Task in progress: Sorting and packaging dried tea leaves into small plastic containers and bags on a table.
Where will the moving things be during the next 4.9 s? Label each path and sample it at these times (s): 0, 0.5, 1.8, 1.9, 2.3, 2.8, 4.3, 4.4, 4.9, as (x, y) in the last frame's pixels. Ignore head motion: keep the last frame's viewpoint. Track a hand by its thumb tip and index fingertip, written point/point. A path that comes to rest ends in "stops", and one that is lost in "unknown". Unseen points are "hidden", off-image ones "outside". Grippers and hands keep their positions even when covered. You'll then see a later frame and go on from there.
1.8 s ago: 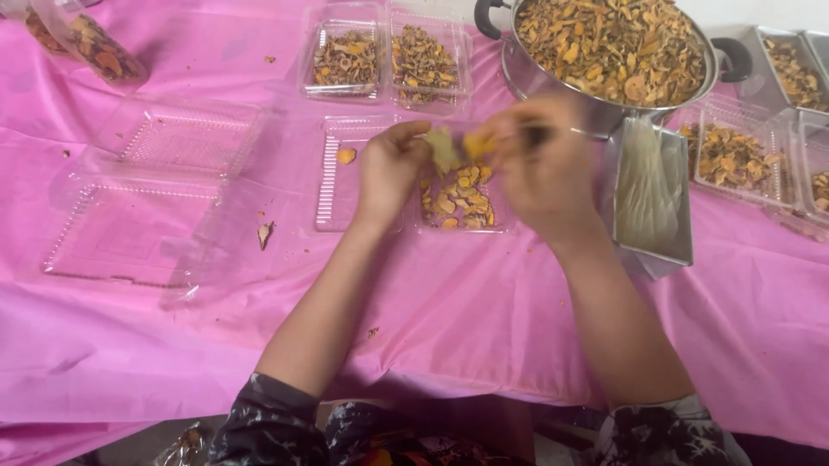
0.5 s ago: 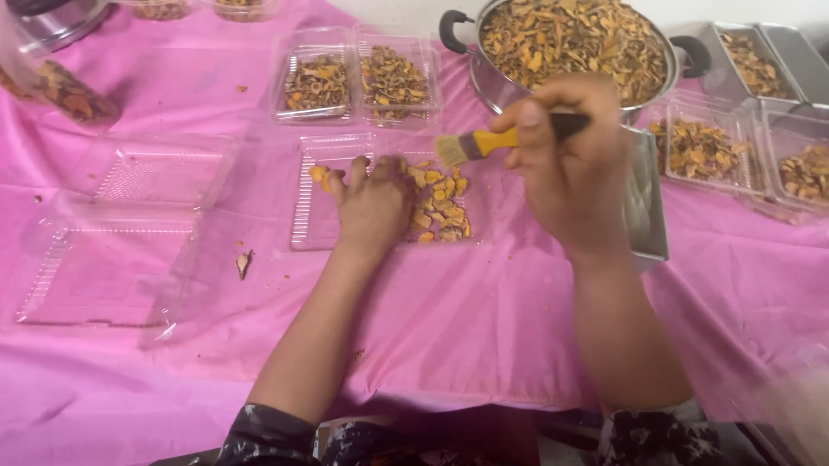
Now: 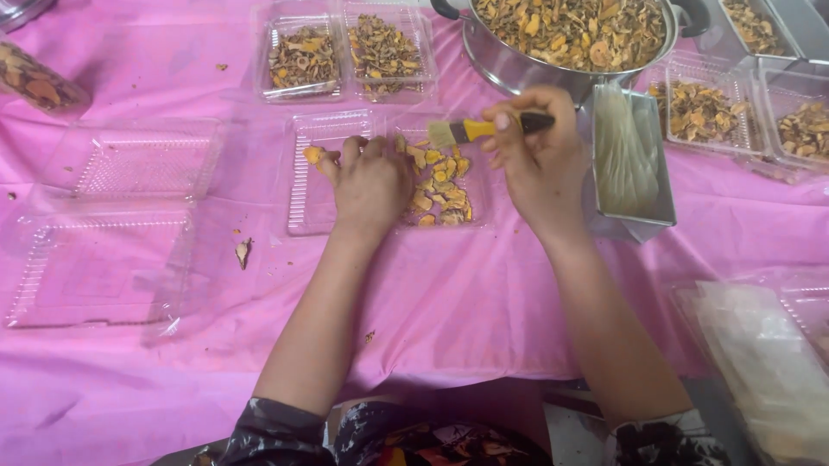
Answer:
yellow and black paintbrush: (483, 128) (478, 160) (473, 180) (481, 159) (474, 168) (477, 182) (478, 181) (483, 166) (481, 170)
left hand: (403, 159)/(391, 161) (397, 149)/(398, 133) (399, 135)/(409, 138) (398, 135)/(408, 132) (401, 162)/(385, 168) (395, 134)/(407, 140) (399, 144)/(408, 152) (409, 144)/(416, 146) (414, 163)/(411, 173)
right hand: (499, 111)/(513, 106) (508, 166)/(504, 156) (507, 179)/(517, 169) (522, 189)/(529, 175) (499, 182)/(499, 159) (500, 178)/(486, 172) (510, 178)/(498, 166) (521, 187)/(529, 169) (506, 170)/(492, 161)

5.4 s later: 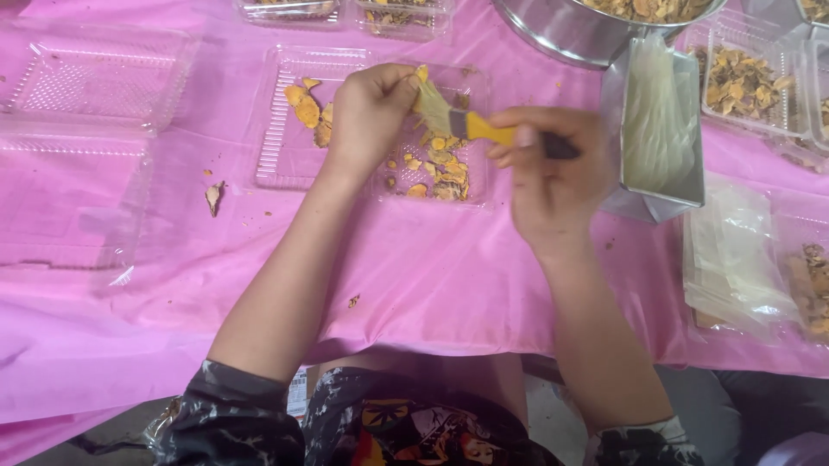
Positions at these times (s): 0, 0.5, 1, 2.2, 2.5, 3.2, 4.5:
yellow and black paintbrush: (492, 131) (469, 154) (469, 145) (498, 111) (500, 110) (509, 109) (489, 126)
left hand: (412, 82)/(429, 91) (416, 59)/(428, 73) (379, 123)/(398, 111) (439, 135)/(429, 119) (444, 126)/(432, 133) (404, 81)/(408, 68) (330, 91)/(305, 99)
right hand: (527, 122)/(505, 120) (496, 143)/(469, 146) (488, 145)/(491, 136) (530, 121)/(531, 112) (528, 121)/(529, 112) (552, 130)/(525, 105) (523, 132)/(523, 121)

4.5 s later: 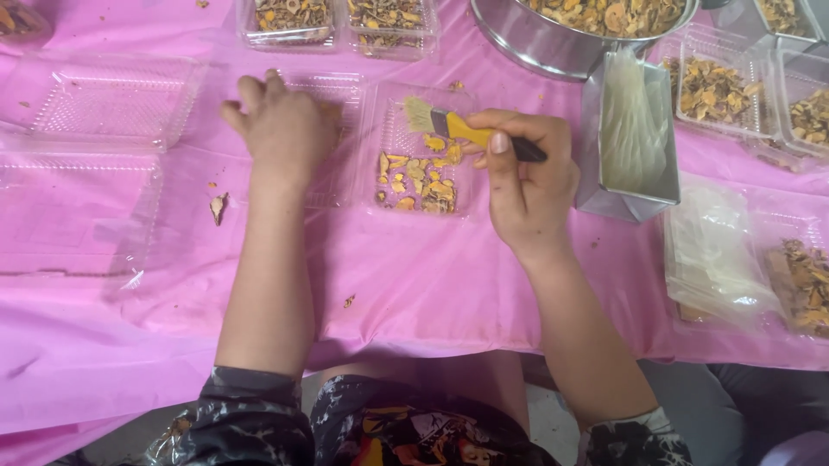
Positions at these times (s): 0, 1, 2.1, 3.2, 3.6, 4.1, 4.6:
yellow and black paintbrush: (470, 132) (450, 142) (475, 129) (485, 123) (471, 135) (469, 132) (491, 122)
left hand: (328, 108)/(305, 117) (414, 100)/(427, 90) (391, 80)/(398, 100) (427, 190)/(423, 179) (408, 103)/(413, 109) (412, 99)/(417, 97) (405, 170)/(387, 145)
right hand: (499, 136)/(501, 127) (465, 146)/(465, 135) (510, 137)/(488, 122) (511, 130)/(513, 124) (503, 135)/(502, 130) (504, 131)/(499, 125) (524, 119)/(523, 115)

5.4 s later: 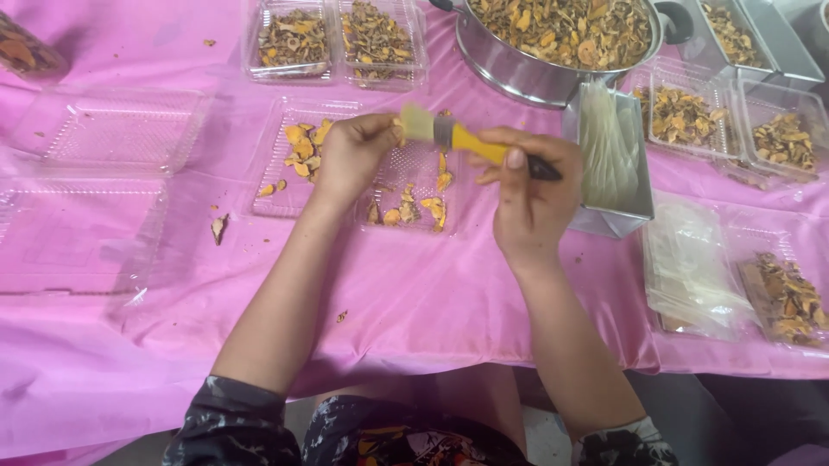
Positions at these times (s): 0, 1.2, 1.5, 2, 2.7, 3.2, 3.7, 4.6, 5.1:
yellow and black paintbrush: (475, 145) (484, 134) (492, 124) (473, 144) (484, 149) (476, 151) (445, 165) (472, 146) (455, 164)
dried brownish slice: hidden hidden hidden hidden (404, 148) (400, 129) (381, 100) hidden hidden
left hand: (405, 131)/(409, 120) (400, 118)/(401, 112) (391, 102)/(398, 98) (401, 192)/(397, 169) (391, 149)/(395, 144) (397, 149)/(396, 164) (387, 109)/(359, 142) (391, 152)/(394, 161) (391, 122)/(387, 92)
right hand: (513, 150)/(514, 142) (524, 146)/(523, 134) (553, 138)/(549, 125) (510, 137)/(508, 134) (522, 148)/(518, 142) (500, 159)/(498, 151) (461, 161)/(460, 154) (502, 142)/(496, 138) (481, 164)/(470, 156)

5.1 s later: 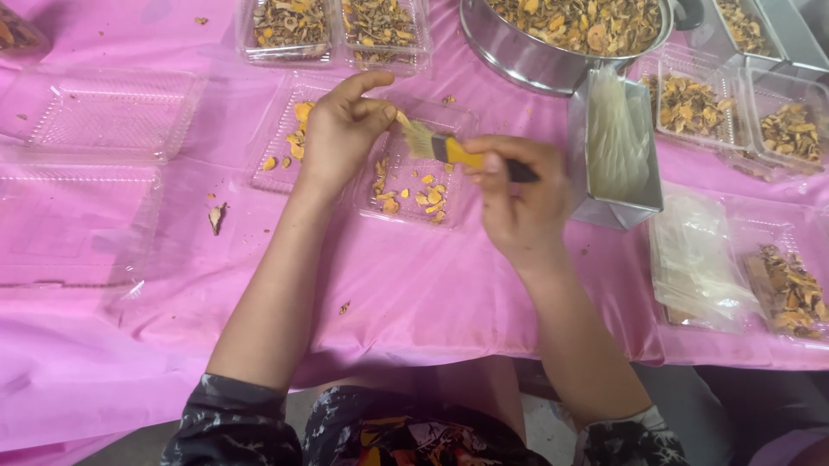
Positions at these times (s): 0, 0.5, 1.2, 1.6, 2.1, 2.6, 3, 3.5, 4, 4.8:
yellow and black paintbrush: (464, 155) (456, 149) (486, 141) (455, 168) (454, 156) (472, 157) (479, 154) (482, 153) (460, 144) (445, 154)
clear clamshell container with dried slices: (361, 146) (361, 146) (361, 146) (361, 146) (361, 146) (377, 154) (371, 158) stops
dried yellow slice: hidden hidden (412, 139) (398, 112) (390, 98) hidden hidden hidden hidden hidden
long dried slice: hidden hidden hidden (400, 180) (400, 180) (400, 180) (400, 180) (394, 147) (388, 113) (390, 103)
left hand: (394, 110)/(390, 79) (348, 155)/(354, 136) (414, 145)/(403, 138) (400, 119)/(406, 100) (392, 105)/(392, 107) (304, 158)/(288, 149) (369, 148)/(353, 116) (387, 182)/(388, 170) (407, 129)/(409, 102) (393, 112)/(385, 86)
right hand: (492, 156)/(479, 147) (481, 157)/(481, 151) (517, 147)/(509, 140) (476, 167)/(475, 163) (488, 159)/(480, 147) (492, 146)/(491, 145) (501, 140)/(498, 142) (502, 137)/(501, 138) (500, 148)/(496, 135) (471, 164)/(465, 152)

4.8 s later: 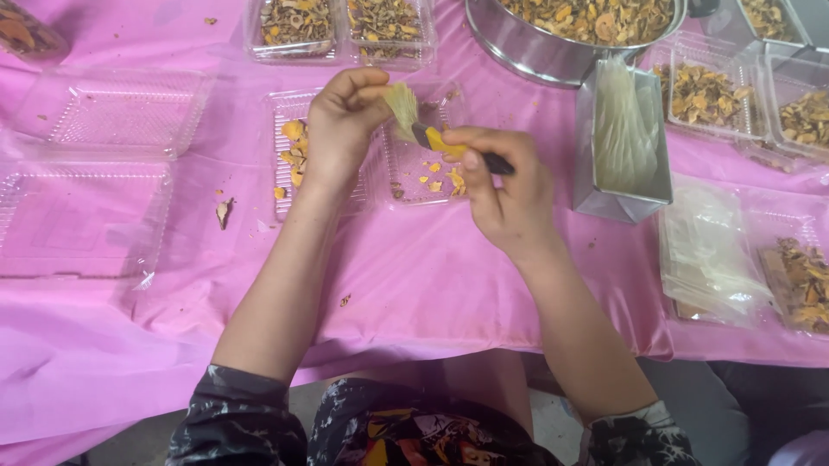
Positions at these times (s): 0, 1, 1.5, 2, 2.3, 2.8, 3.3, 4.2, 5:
yellow and black paintbrush: (444, 144) (490, 132) (459, 147) (482, 132) (487, 133) (452, 134) (486, 127) (451, 145) (478, 137)
left hand: (395, 104)/(387, 78) (420, 160)/(423, 166) (380, 79)/(387, 85) (449, 193)/(446, 162) (437, 164)/(433, 173) (406, 95)/(415, 93) (439, 174)/(442, 152) (383, 112)/(392, 107) (419, 183)/(415, 186)
right hand: (469, 153)/(465, 141) (515, 124)/(515, 120) (477, 149)/(475, 138) (499, 128)/(495, 124) (507, 130)/(500, 125) (478, 153)/(478, 141) (514, 129)/(511, 123) (484, 165)/(480, 151) (504, 136)/(504, 132)

